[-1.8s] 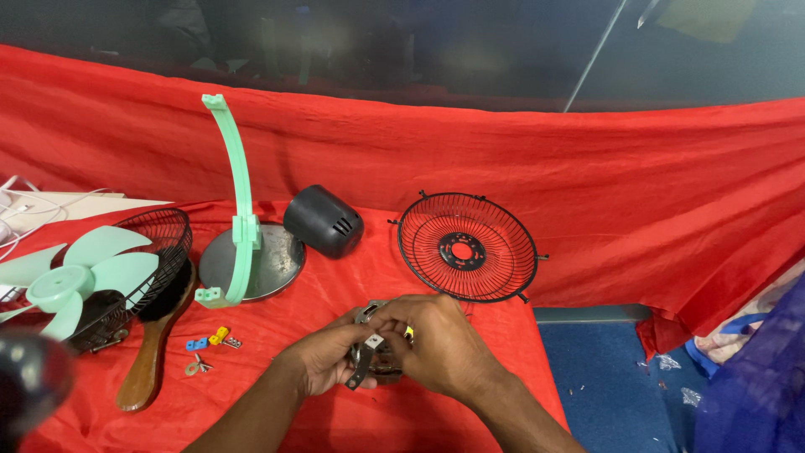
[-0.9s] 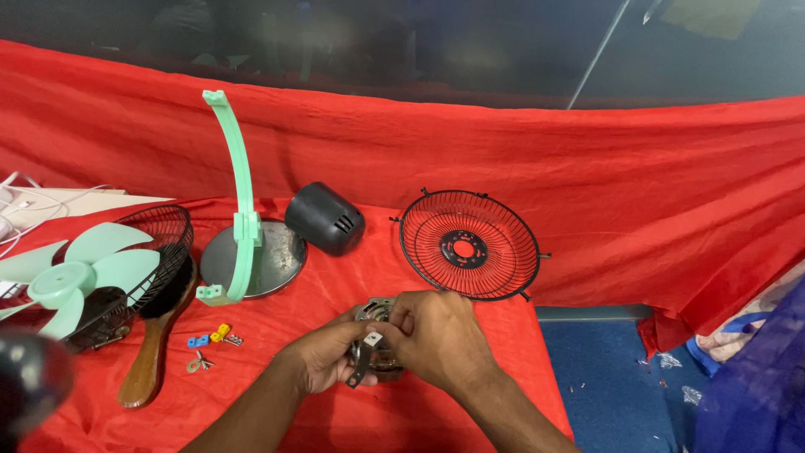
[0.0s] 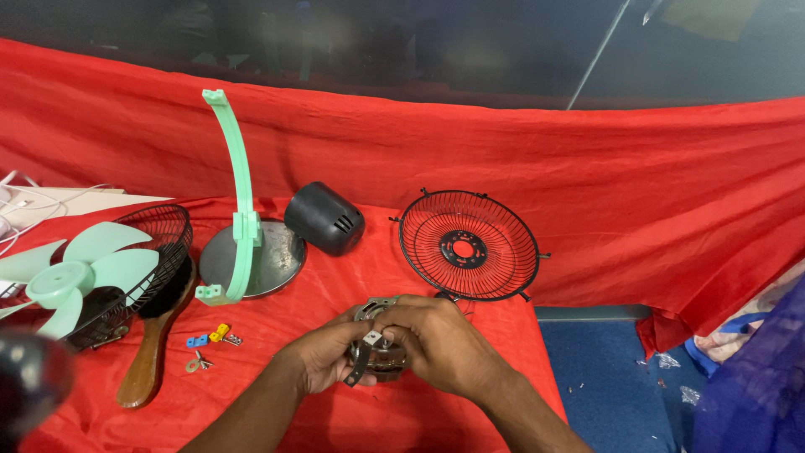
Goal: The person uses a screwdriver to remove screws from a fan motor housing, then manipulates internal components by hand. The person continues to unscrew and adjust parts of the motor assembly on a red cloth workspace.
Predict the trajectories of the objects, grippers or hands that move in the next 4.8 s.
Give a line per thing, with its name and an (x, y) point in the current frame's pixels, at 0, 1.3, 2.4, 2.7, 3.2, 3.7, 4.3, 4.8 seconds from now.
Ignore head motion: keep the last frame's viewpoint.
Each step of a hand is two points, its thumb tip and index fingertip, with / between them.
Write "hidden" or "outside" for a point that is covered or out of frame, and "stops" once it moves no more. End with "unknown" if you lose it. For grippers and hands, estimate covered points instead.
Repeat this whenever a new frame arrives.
right hand: (389, 336)/(378, 328) (392, 333)/(384, 326) (386, 335)/(404, 332) (393, 340)/(380, 333) (385, 337)/(394, 325) (397, 329)/(377, 319) (391, 330)/(382, 315) (390, 330)/(385, 320)

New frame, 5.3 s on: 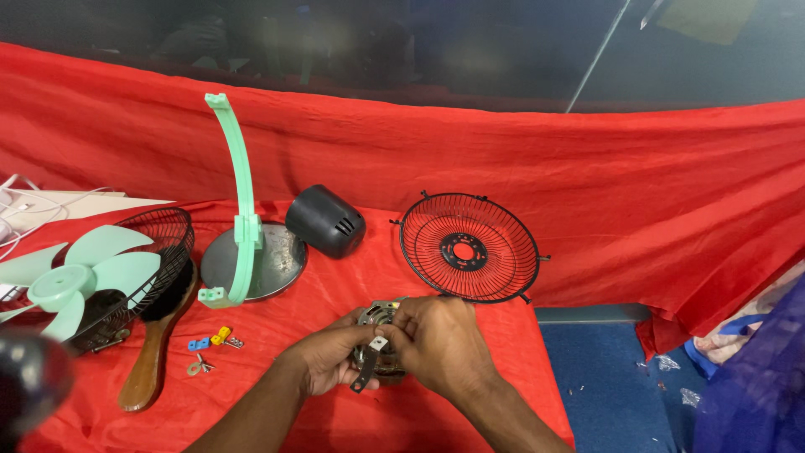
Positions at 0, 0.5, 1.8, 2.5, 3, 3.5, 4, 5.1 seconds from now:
metal fan motor: (380, 344) (381, 344) (323, 318) (306, 319) (330, 332) (345, 328) (361, 322) (350, 304)
white crank with dark link arm: (374, 352) (372, 352) (457, 258) stops
left hand: (385, 323)/(391, 317) (384, 325)/(390, 318) (303, 290)/(325, 298) (278, 294)/(313, 297) (310, 299)/(336, 312) (329, 290)/(354, 308) (348, 288)/(368, 317) (339, 284)/(329, 330)
right hand: (384, 331)/(401, 337) (393, 324)/(397, 323) (437, 253)/(438, 259) (408, 340)/(408, 341) (407, 349)/(408, 345) (409, 346)/(410, 351) (410, 348)/(412, 347) (422, 351)/(422, 345)

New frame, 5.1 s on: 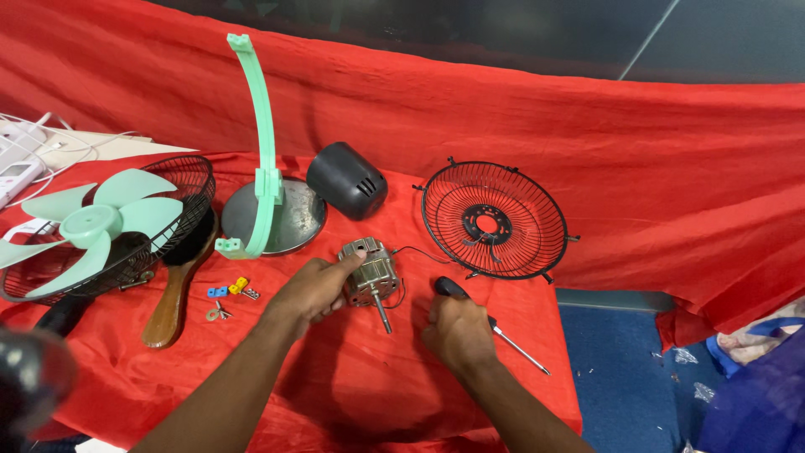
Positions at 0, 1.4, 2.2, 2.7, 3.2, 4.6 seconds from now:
metal fan motor: (369, 272) (363, 270) (363, 270) (363, 270) (364, 265) (402, 310)
black-handled screwdriver: (485, 317) (485, 317) (485, 317) (485, 317) (485, 317) (465, 308)
long silver screws: hidden (401, 310) (272, 301) hidden hidden (278, 318)
left hand: (359, 251)/(347, 295) (407, 288)/(423, 286) (284, 301)/(290, 285) (281, 300)/(288, 279) (368, 293)/(341, 233) (400, 284)/(393, 291)
right hand: (438, 325)/(438, 319) (435, 278)/(428, 273) (418, 310)/(416, 305) (419, 324)/(416, 317) (431, 325)/(427, 316) (454, 314)/(460, 287)

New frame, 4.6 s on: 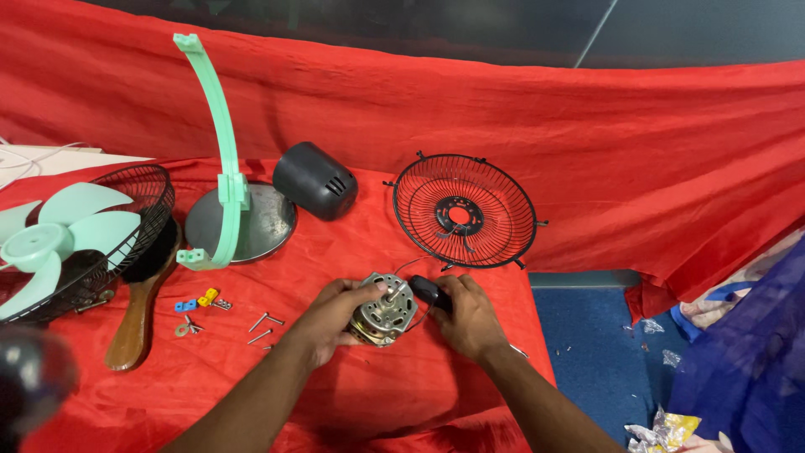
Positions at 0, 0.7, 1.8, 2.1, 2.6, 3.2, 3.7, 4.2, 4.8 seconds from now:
metal fan motor: (382, 310) (370, 311) (373, 294) (380, 292) (378, 300) (376, 294) (382, 294) (387, 296) (388, 297)
black-handled screwdriver: (445, 303) (447, 300) (465, 242) (464, 240) (415, 246) (369, 254) (382, 255) (354, 261) (368, 257)
left hand: (379, 283)/(372, 291) (369, 287)/(373, 291) (379, 332)/(373, 266) (389, 327)/(385, 260) (386, 331)/(391, 268) (387, 327)/(395, 270) (395, 329)/(390, 263) (404, 337)/(379, 260) (399, 340)/(395, 277)
right hand: (435, 309)/(439, 282) (435, 308)/(437, 286) (443, 221)/(483, 149) (435, 217)/(484, 139) (408, 231)/(448, 153) (395, 240)/(431, 167) (383, 233)/(408, 178) (363, 252)/(380, 186) (373, 228)/(383, 188)

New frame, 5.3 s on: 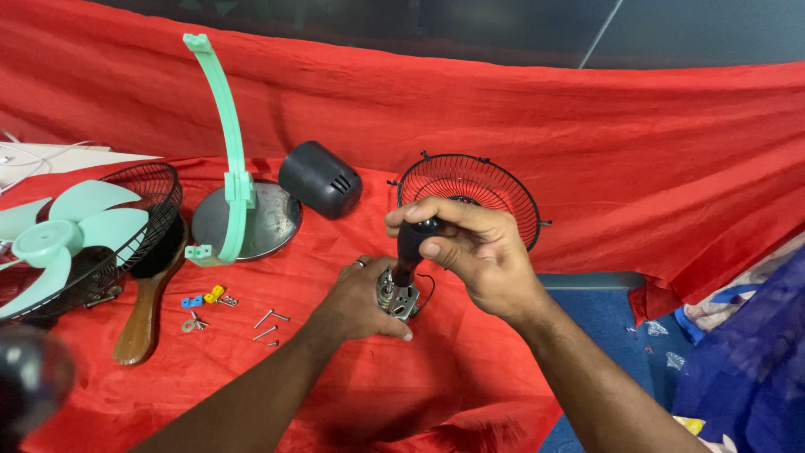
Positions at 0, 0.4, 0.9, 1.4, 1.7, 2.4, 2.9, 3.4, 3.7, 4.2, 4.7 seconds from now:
black-handled screwdriver: (409, 250) (409, 250) (423, 261) (401, 248) (401, 243) (407, 249) (425, 246) (411, 257) (431, 251) (424, 263) (408, 262)
left hand: (406, 339)/(400, 267) (407, 337)/(390, 261) (404, 345)/(395, 269) (398, 347)/(397, 286) (401, 348)/(398, 289) (396, 350)/(404, 281) (397, 352)/(400, 280) (397, 352)/(403, 283) (396, 352)/(400, 278) (399, 348)/(402, 276) (392, 344)/(403, 283)
right hand: (421, 247)/(407, 215) (428, 194)/(405, 226) (449, 191)/(435, 231) (404, 183)/(394, 208) (377, 221)/(381, 205) (412, 244)/(400, 205) (412, 234)/(435, 192) (427, 257)/(411, 226) (475, 177)/(440, 218) (458, 212)/(428, 248) (411, 220)/(397, 254)

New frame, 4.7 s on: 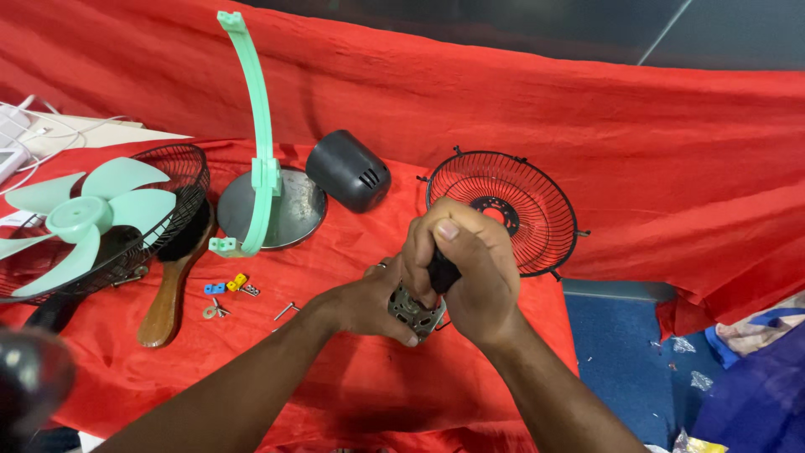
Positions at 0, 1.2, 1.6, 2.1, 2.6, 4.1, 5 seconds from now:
black-handled screwdriver: (441, 273) (437, 261) (426, 274) (440, 264) (440, 266) (426, 260) (496, 250)
left hand: (414, 346)/(428, 283) (419, 329)/(406, 321) (417, 325)/(408, 316) (416, 338)/(410, 310) (417, 341)/(412, 312) (419, 334)/(410, 311) (412, 327)/(411, 308)
right hand: (449, 228)/(429, 263) (407, 253)/(434, 218) (402, 266)/(416, 237) (427, 258)/(440, 223) (443, 255)/(439, 226) (436, 245)/(414, 229) (501, 222)/(533, 186)

